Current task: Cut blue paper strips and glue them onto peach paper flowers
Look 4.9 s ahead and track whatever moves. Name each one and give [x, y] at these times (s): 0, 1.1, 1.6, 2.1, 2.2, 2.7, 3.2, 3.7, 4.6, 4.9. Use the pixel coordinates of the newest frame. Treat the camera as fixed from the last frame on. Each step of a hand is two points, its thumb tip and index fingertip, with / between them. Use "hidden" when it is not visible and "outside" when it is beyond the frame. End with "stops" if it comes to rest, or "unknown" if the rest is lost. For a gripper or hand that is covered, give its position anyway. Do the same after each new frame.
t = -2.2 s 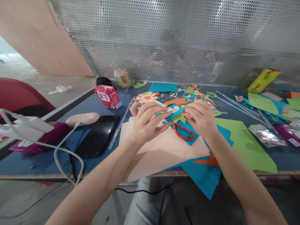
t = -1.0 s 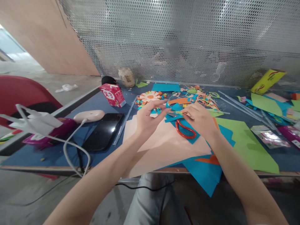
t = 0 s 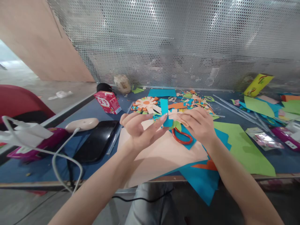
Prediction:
peach paper flower with orange center: [173, 119] [177, 117] [176, 116] [170, 122] [169, 122] [173, 121] [174, 121] [174, 120] [172, 122] [168, 122]
blue paper strip: hidden [159, 133] [154, 131] [160, 104] [161, 108] [165, 115] [167, 123] [166, 123] [164, 113] [163, 110]
right hand: [182, 119]/[179, 118] [185, 118]/[179, 116] [184, 118]/[179, 116] [174, 122]/[177, 125] [173, 122]/[179, 126] [178, 122]/[175, 120] [181, 121]/[177, 118] [181, 120]/[177, 118] [177, 122]/[173, 122] [172, 124]/[176, 127]

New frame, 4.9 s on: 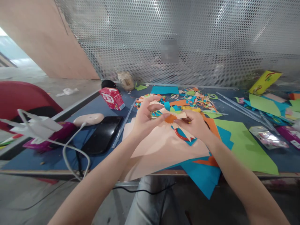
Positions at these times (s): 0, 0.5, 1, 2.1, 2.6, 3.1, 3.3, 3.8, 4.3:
blue paper strip: [166, 106] [168, 105] [166, 113] [163, 121] [162, 120] [162, 119] [164, 109] [163, 108] [162, 112]
left hand: [169, 115]/[162, 100] [169, 115]/[164, 100] [166, 117]/[160, 97] [168, 123]/[167, 112] [168, 124]/[165, 108] [169, 123]/[164, 105] [168, 119]/[160, 95] [163, 111]/[157, 96] [169, 120]/[162, 96]
right hand: [174, 120]/[178, 123] [173, 121]/[176, 121] [179, 119]/[175, 118] [180, 120]/[177, 119] [180, 122]/[176, 119] [179, 122]/[175, 119] [176, 120]/[178, 121] [174, 122]/[177, 122] [180, 119]/[175, 117]

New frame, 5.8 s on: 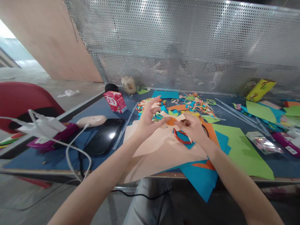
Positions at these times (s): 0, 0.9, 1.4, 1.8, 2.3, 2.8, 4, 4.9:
peach paper flower with orange center: [171, 121] [170, 125] [175, 115] [177, 117] [173, 117] [173, 117] [177, 112] [176, 125]
blue paper strip: [164, 110] [165, 114] [167, 119] [169, 124] [164, 128] [164, 129] hidden hidden
left hand: [169, 119]/[161, 98] [164, 111]/[158, 101] [155, 103]/[155, 104] [164, 110]/[167, 113] [170, 123]/[169, 117] [171, 125]/[168, 120] [165, 110]/[165, 107] [176, 124]/[169, 122]
right hand: [176, 122]/[180, 125] [173, 126]/[176, 126] [180, 118]/[183, 122] [186, 122]/[178, 120] [181, 126]/[173, 123] [180, 126]/[173, 124] [180, 117]/[184, 116] [177, 119]/[180, 119]

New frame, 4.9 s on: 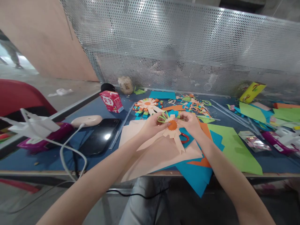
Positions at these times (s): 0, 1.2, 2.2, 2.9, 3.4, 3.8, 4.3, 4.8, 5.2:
peach paper flower with orange center: [172, 125] [158, 114] hidden hidden hidden hidden hidden hidden hidden
blue paper strip: hidden hidden [164, 116] [168, 124] [161, 123] [160, 121] stops
yellow hot glue gun: [189, 115] [189, 115] [189, 115] [189, 115] [188, 114] [198, 100] [179, 106] stops
left hand: [172, 124]/[166, 121] [158, 108]/[154, 112] [165, 117]/[165, 116] [169, 123]/[170, 123] [165, 116]/[162, 116] [164, 115]/[162, 115] [162, 114]/[160, 115] stops
right hand: [174, 119]/[177, 119] [178, 121]/[176, 118] [177, 117]/[174, 113] [174, 122]/[173, 123] [191, 118]/[192, 120] [195, 104]/[196, 109] [181, 115]/[186, 110] stops

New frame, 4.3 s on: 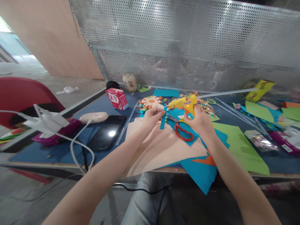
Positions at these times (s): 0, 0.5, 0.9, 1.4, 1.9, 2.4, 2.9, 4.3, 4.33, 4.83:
blue paper strip: [164, 119] [164, 118] [163, 118] [163, 118] [163, 117] [162, 118] [161, 118] [169, 124] [170, 124] [165, 119]
yellow hot glue gun: [185, 103] [185, 103] [185, 102] [188, 102] [191, 100] [185, 103] [184, 103] [190, 112] stops
left hand: [167, 111]/[164, 112] [167, 111]/[164, 112] [167, 111]/[163, 112] [167, 110]/[164, 111] [168, 111]/[164, 112] [166, 111]/[163, 112] [165, 111]/[163, 111] [175, 118]/[172, 118] [175, 117]/[172, 117] [170, 113]/[168, 113]
right hand: [186, 113]/[191, 108] [186, 113]/[190, 108] [187, 112]/[191, 106] [186, 112]/[192, 107] [185, 111]/[192, 105] [186, 113]/[189, 107] [186, 114]/[188, 107] [176, 121]/[176, 123] [176, 120]/[176, 123] [276, 89]/[242, 94]

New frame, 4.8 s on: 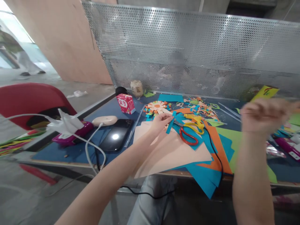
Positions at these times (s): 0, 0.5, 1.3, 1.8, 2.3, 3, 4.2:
peach paper flower with orange center: hidden hidden hidden hidden hidden [167, 125] [171, 117]
blue paper strip: [171, 124] [171, 121] [175, 124] [175, 122] [178, 122] [189, 113] [196, 112]
left hand: [176, 117]/[173, 118] [173, 114]/[171, 115] [176, 118]/[175, 118] [175, 116]/[175, 118] [173, 119]/[172, 122] [164, 125]/[161, 120] [170, 115]/[168, 115]

